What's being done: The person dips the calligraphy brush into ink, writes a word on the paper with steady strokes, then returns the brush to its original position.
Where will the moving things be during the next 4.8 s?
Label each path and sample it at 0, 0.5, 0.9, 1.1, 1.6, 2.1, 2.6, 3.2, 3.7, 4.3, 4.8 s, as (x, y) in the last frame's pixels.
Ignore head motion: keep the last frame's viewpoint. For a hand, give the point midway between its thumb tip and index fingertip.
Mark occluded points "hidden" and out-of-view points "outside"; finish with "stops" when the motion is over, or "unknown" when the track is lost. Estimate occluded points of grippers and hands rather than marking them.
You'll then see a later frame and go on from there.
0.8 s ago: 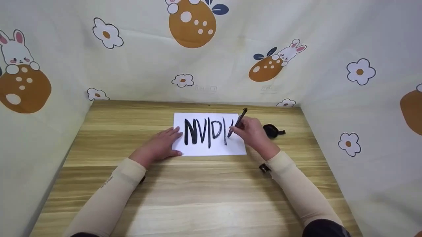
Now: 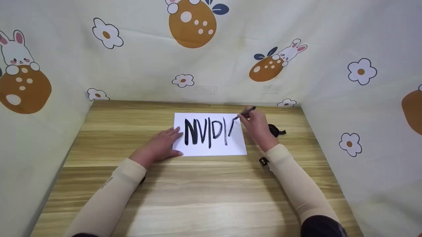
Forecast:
black calligraphy brush: (244, 113) (244, 114) (246, 114) (246, 114) (247, 115) (247, 117) (248, 120) (249, 121) (254, 116) (250, 119) (248, 121)
right hand: (237, 117) (237, 119) (238, 121) (238, 121) (238, 123) (240, 126) (241, 128) (243, 129) (245, 123) (239, 124) (239, 126)

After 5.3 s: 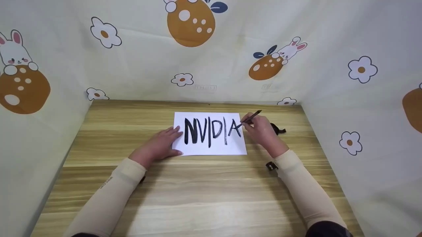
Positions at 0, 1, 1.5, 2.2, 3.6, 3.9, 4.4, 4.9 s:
black calligraphy brush: (248, 119) (254, 117) (259, 111) (261, 106) (280, 117) (281, 120) (285, 120) (284, 123)
right hand: (240, 125) (246, 122) (249, 118) (252, 115) (273, 120) (275, 122) (279, 123) (278, 126)

